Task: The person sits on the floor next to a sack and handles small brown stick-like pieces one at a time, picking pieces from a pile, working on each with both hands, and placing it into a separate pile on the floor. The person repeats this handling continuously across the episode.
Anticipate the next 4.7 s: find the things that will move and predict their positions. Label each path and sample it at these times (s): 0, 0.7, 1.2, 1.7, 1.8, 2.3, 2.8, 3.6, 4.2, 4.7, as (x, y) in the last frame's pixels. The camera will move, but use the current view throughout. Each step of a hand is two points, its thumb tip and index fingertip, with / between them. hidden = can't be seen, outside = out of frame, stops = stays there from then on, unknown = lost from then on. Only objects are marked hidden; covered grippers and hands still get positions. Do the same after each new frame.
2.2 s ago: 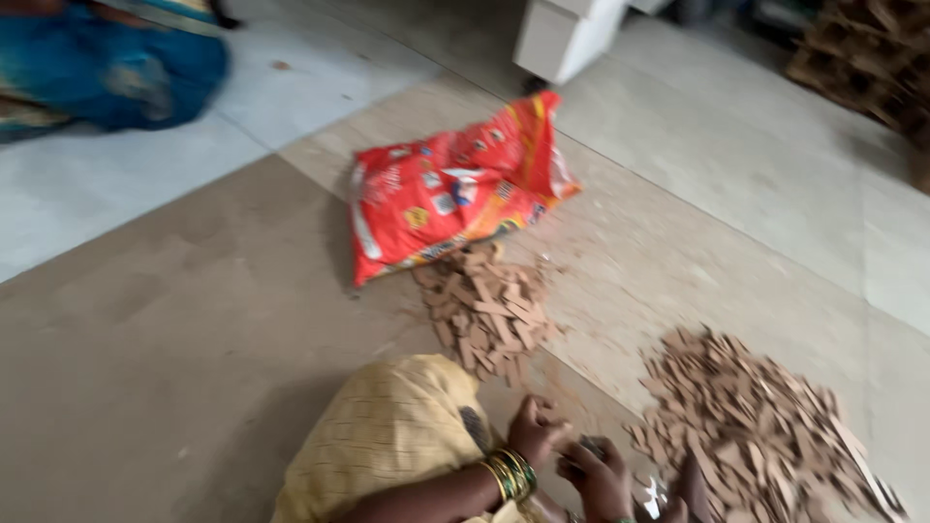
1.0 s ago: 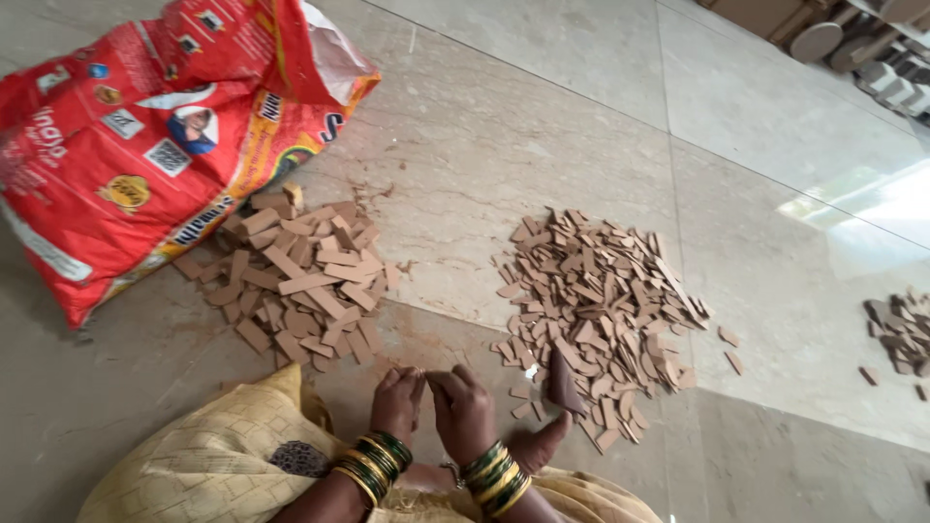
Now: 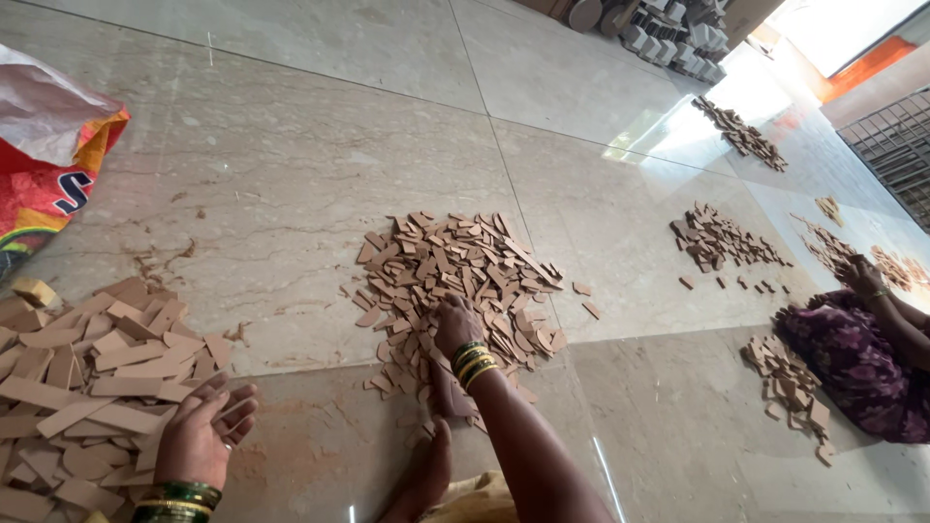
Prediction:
small dark sandpaper scrap: hidden hidden (363, 405) (351, 409) (350, 412) (329, 413) (325, 417) (317, 422) hidden hidden
flat brown wooden strip: hidden hidden (291, 439) (288, 416) (290, 420) (302, 438) (300, 449) stops
left hand: (218, 393)/(224, 377) (248, 387)/(254, 371) (285, 398)/(313, 390) (278, 405)/(297, 373) (283, 406)/(302, 376) (245, 405)/(320, 387) (241, 416)/(330, 402) (241, 410)/(326, 394) (232, 411)/(314, 386) (239, 413)/(315, 394)
right hand: (438, 316)/(430, 309) (467, 327)/(463, 325) (376, 399)/(359, 398) (357, 405)/(350, 403) (356, 409)/(347, 407) (330, 429)/(323, 416) (310, 456)/(302, 447) (317, 454)/(303, 446) (315, 453)/(304, 447) (305, 466)/(289, 458)

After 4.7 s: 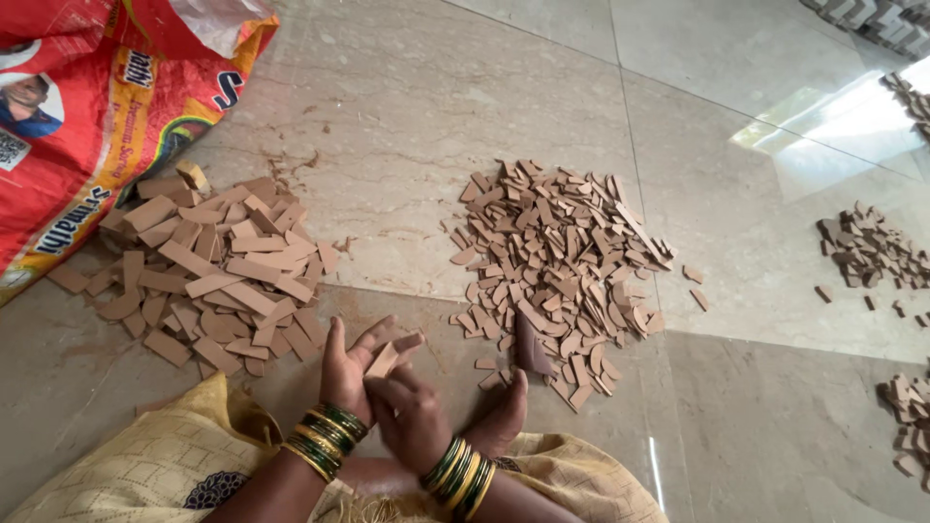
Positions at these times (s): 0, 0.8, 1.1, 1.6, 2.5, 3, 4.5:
right hand: (385, 379)/(373, 368) (407, 350)/(406, 335) (381, 381)/(373, 366) (388, 370)/(381, 365) (385, 378)/(381, 373) (389, 370)/(384, 367) (391, 371)/(384, 368)

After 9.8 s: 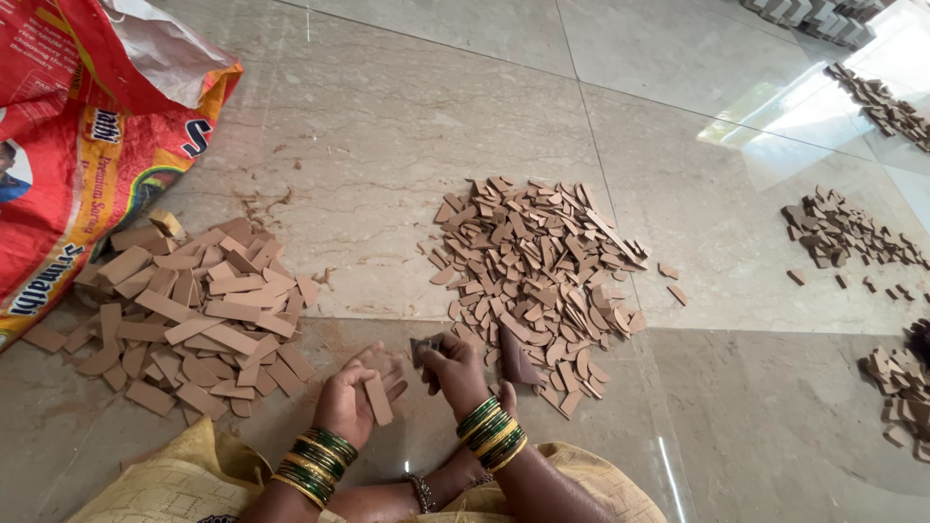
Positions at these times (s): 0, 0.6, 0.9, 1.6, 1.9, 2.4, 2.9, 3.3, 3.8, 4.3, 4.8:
small dark sandpaper scrap: (421, 350) (398, 369) (398, 369) (415, 355) (420, 350) (390, 366) hidden hidden hidden hidden hidden
flat brown wooden strip: (378, 398) (370, 377) (360, 383) (354, 374) (359, 372) (369, 383) (365, 377) (372, 370) (374, 377) stops
left hand: (369, 372)/(379, 345) (355, 349)/(363, 321) (343, 342)/(373, 332) (349, 358)/(371, 339) (355, 361)/(375, 339) (341, 350)/(383, 342) (337, 350)/(383, 338) (346, 351)/(380, 337) (346, 354)/(386, 343) (344, 354)/(393, 341) (340, 347)/(397, 338)
right hand: (423, 349)/(422, 355) (397, 368)/(391, 371) (401, 368)/(394, 368) (414, 358)/(414, 354) (417, 355)/(416, 351) (390, 379)/(385, 371) (380, 390)/(374, 383) (383, 383)/(375, 376) (379, 397)/(370, 386) (376, 400)/(369, 386) (382, 389)/(379, 381)

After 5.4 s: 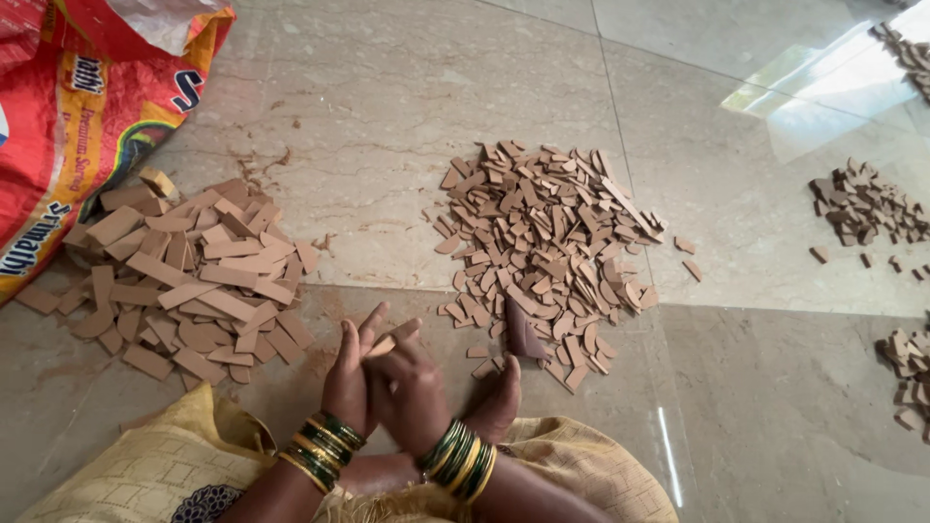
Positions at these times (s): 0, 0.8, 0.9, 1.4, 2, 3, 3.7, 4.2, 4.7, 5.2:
right hand: (379, 361)/(371, 359) (384, 357)/(377, 353) (380, 356)/(374, 350) (381, 356)/(375, 348) (375, 369)/(369, 359) (384, 364)/(378, 357) (384, 357)/(377, 351) (384, 356)/(379, 351) (380, 362)/(372, 358) (418, 331)/(415, 323)

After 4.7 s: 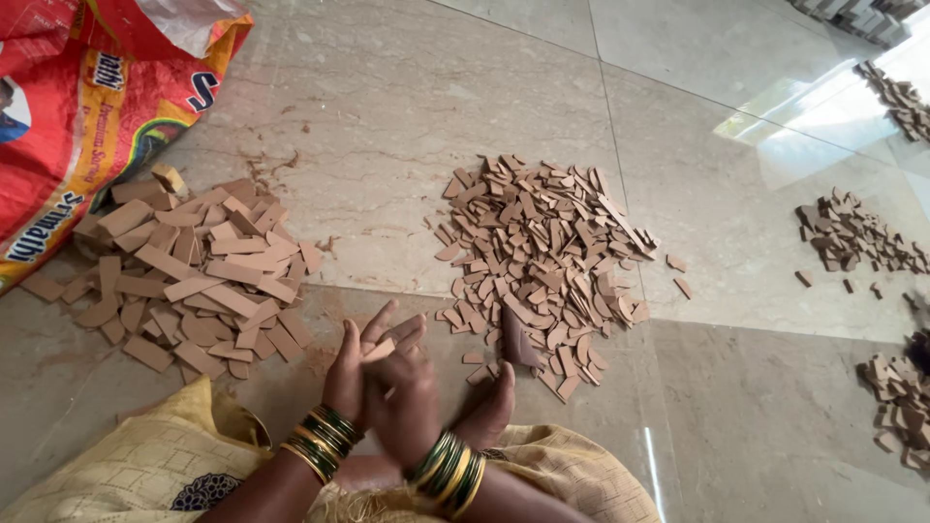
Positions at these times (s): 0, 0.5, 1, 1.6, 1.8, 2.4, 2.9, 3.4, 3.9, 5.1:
small dark sandpaper scrap: hidden (424, 324) (404, 358) (400, 350) (418, 332) (412, 327) (401, 334) (392, 347) (403, 342) (425, 325)
flat brown wooden strip: (378, 352) (375, 353) (383, 361) (386, 327) (382, 331) (395, 345) (385, 346) (379, 345) (386, 340) (392, 347)
left hand: (343, 316)/(395, 299) (345, 312)/(389, 306) (344, 312)/(379, 313) (383, 318)/(396, 322) (377, 313)/(392, 307) (388, 325)/(394, 321) (378, 323)/(385, 326) (375, 321)/(383, 326) (379, 323)/(385, 328) (388, 325)/(396, 331)
right hand: (377, 363)/(370, 358) (415, 335)/(412, 327) (397, 365)/(392, 357) (409, 343)/(404, 340) (417, 331)/(413, 326) (407, 335)/(407, 328) (399, 344)/(396, 333) (394, 347)/(386, 343) (395, 350)/(388, 348) (423, 325)/(417, 317)

